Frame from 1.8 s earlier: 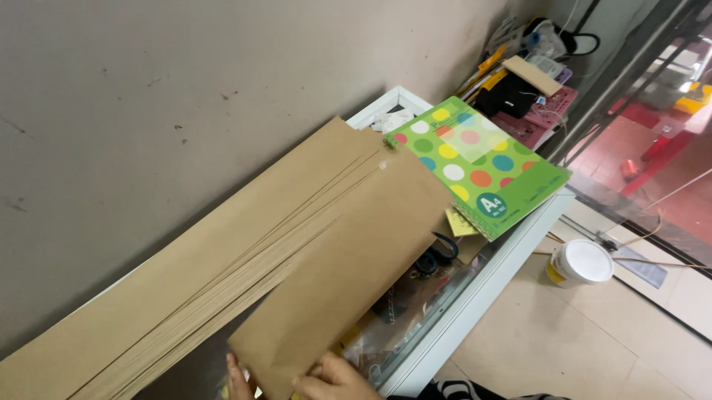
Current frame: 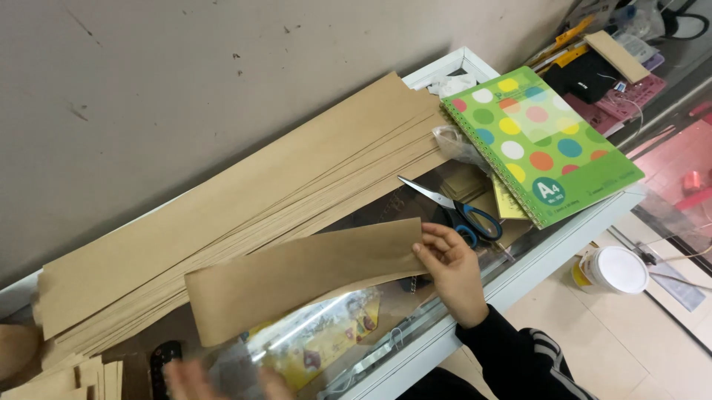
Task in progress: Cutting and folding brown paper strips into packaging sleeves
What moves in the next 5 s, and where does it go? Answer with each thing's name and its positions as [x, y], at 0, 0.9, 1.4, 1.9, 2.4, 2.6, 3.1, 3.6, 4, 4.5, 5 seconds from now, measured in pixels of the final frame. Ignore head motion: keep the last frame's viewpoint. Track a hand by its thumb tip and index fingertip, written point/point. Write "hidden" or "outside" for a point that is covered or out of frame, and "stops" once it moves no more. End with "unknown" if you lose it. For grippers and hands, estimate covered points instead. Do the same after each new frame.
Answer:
long brown paper strip: [300, 276] [385, 289] [380, 294] [383, 296] [389, 295] [394, 295] [372, 279] [305, 297] [314, 300] [326, 294] [327, 292]
left hand: [267, 371]/[216, 346] [384, 249]/[385, 249] [379, 256]/[383, 257] [382, 256]/[384, 257] [385, 260]/[382, 260] [388, 260]/[387, 260] [348, 281]/[311, 277] [394, 289]/[386, 252] [406, 277]/[391, 241] [309, 304]/[274, 272] [267, 313]/[214, 294]
right hand: [414, 247]/[418, 225] [414, 265]/[414, 248] [411, 269]/[408, 247] [412, 270]/[410, 250] [413, 271]/[413, 259] [417, 270]/[416, 258] [465, 232]/[467, 230] [421, 249]/[421, 245] [419, 249]/[419, 246] [425, 248]/[426, 244] [423, 243]/[425, 240]

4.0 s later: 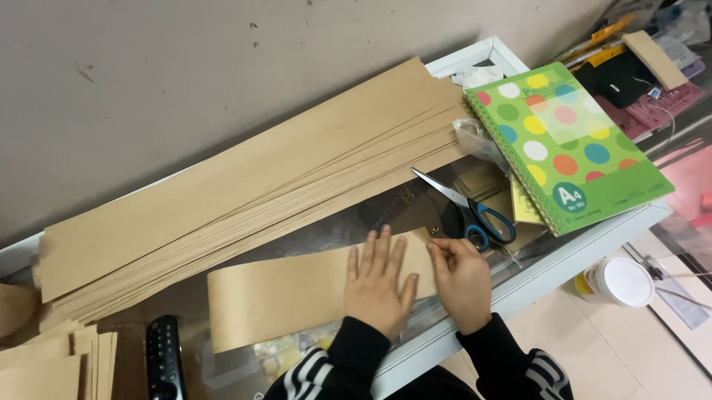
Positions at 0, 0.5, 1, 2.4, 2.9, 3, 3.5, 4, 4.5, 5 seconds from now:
long brown paper strip: [317, 289] [330, 284] [332, 282] [307, 284] [314, 276] [315, 278] [307, 295] [291, 302] [301, 294] [304, 283]
left hand: [415, 274]/[401, 236] [313, 293]/[278, 257] [269, 298]/[216, 274] [344, 273]/[313, 235] [283, 305]/[235, 281] [272, 311]/[220, 291] [274, 357]/[232, 328] outside/[223, 375] outside/[254, 389] outside
right hand: [431, 247]/[430, 243] [437, 246]/[438, 242] [434, 240]/[437, 238] [378, 242]/[389, 202] [375, 244]/[389, 202] [374, 244]/[389, 203] [291, 295]/[287, 286] [210, 369]/[210, 363] [195, 309]/[198, 309] [297, 267]/[294, 262]

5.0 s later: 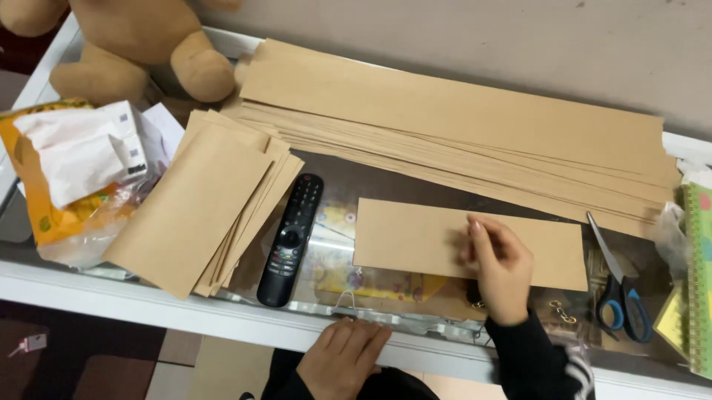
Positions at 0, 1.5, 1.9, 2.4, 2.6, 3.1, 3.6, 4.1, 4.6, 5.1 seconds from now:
long brown paper strip: [467, 244] [480, 253] [468, 243] [461, 248] [474, 253] [452, 250] [455, 252] [547, 267] [589, 174] [532, 184]
left hand: [379, 355]/[386, 327] [355, 274]/[370, 222] [411, 273]/[413, 239] [402, 284]/[406, 241] [410, 295]/[410, 242] [384, 260]/[380, 219] [396, 242]/[406, 231] [446, 263]/[450, 230] [475, 214]/[502, 206] [484, 209]/[487, 222]
right hand: [474, 227]/[468, 220] [395, 318]/[376, 297] [579, 300]/[588, 283] [566, 275]/[589, 279] [598, 276]/[606, 297] [518, 288]/[491, 271] [538, 277]/[594, 275] outside outside outside

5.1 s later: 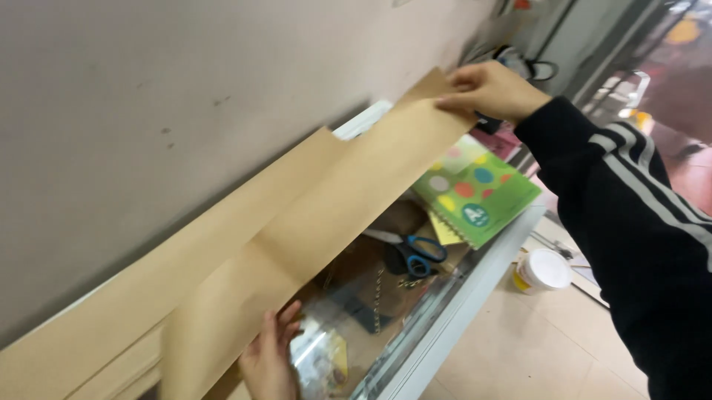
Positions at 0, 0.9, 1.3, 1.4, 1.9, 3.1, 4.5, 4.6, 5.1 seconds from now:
long brown paper strip: [284, 256] [282, 300] [277, 295] [266, 297] [257, 301] [264, 307] [261, 307] stops
blue and black scissors: [405, 244] [398, 270] [368, 368] [357, 375] [312, 381] [297, 353] stops
left hand: [269, 313]/[284, 315] [274, 319]/[282, 317] [260, 318]/[282, 320] [251, 319]/[268, 314] [245, 321]/[253, 315] [258, 323]/[279, 329] [256, 322]/[281, 337] [256, 322]/[279, 335] [253, 323]/[272, 326]
right hand: [436, 103]/[452, 95] [412, 282]/[409, 261] [410, 394]/[389, 365] outside/[376, 375] [354, 390]/[330, 379] [331, 362]/[314, 355] [333, 369]/[329, 367] [333, 369]/[333, 370] [333, 375]/[330, 370]

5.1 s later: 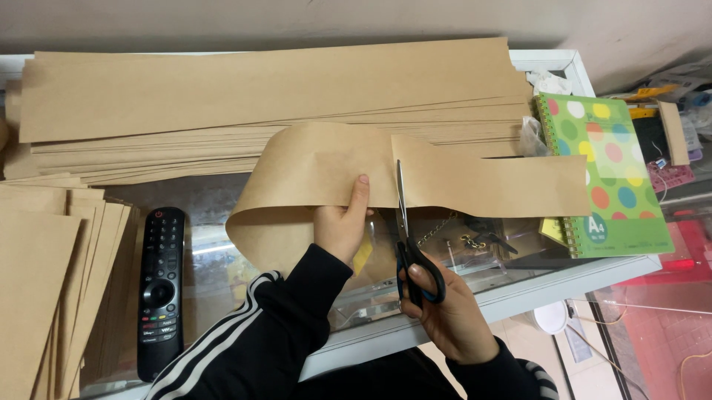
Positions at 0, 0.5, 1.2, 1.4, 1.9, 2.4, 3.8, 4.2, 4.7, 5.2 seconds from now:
long brown paper strip: [373, 169] [367, 168] [367, 169] [367, 169] [367, 168] [368, 169] [368, 170] [371, 171] [367, 172] [341, 172]
blue and black scissors: [405, 233] [402, 234] [402, 232] [402, 232] [400, 232] [403, 230] [403, 226] [406, 223] [408, 218] [409, 215]
left hand: [363, 178]/[372, 193] [374, 185]/[370, 179] [372, 186]/[372, 181] [372, 186]/[371, 183] [371, 185]/[370, 181] [374, 186]/[374, 185] [376, 189]/[373, 181] stops
right hand: [411, 270]/[405, 265] [410, 272]/[405, 264] [413, 268]/[408, 272] [411, 269]/[409, 273] [410, 271]/[405, 267] [412, 266]/[408, 271] [412, 259]/[407, 262] [413, 253]/[408, 259] [418, 248]/[412, 256] [419, 243]/[413, 251]

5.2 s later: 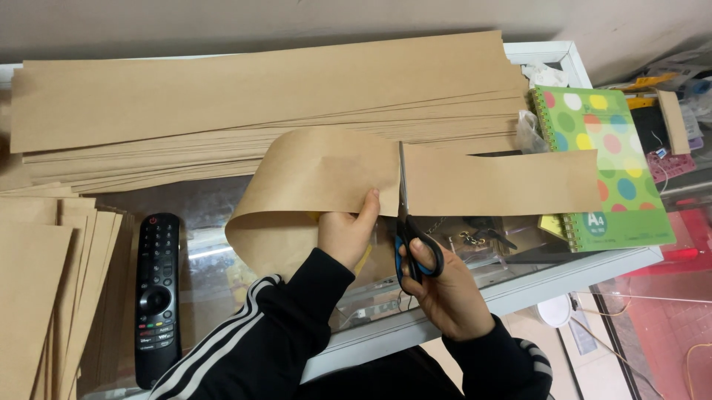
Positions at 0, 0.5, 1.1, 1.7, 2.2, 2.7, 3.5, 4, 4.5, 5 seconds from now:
long brown paper strip: [334, 172] [307, 176] [317, 169] [318, 171] [314, 177] [317, 172] [322, 174] [381, 202] [427, 228] [431, 251]
blue and black scissors: [404, 214] [419, 210] [477, 188] [485, 195] [484, 211] [484, 203] [483, 196] [487, 190] stops
left hand: [374, 192]/[371, 183] [372, 190]/[365, 184] [380, 187]/[365, 178] [388, 196]/[373, 195] [384, 195]/[380, 194] [387, 194]/[381, 194] [394, 201]/[377, 201] [426, 264]/[425, 238] [446, 290]/[455, 258] [392, 203]/[403, 180]
right hand: [414, 242]/[409, 250] [427, 239]/[420, 233] [487, 217]/[484, 195] [511, 234]/[512, 222] [504, 229]/[513, 228] [499, 230]/[509, 228] [497, 226]/[511, 222] [480, 248]/[511, 210] [483, 260]/[476, 242] [479, 336]/[461, 342]

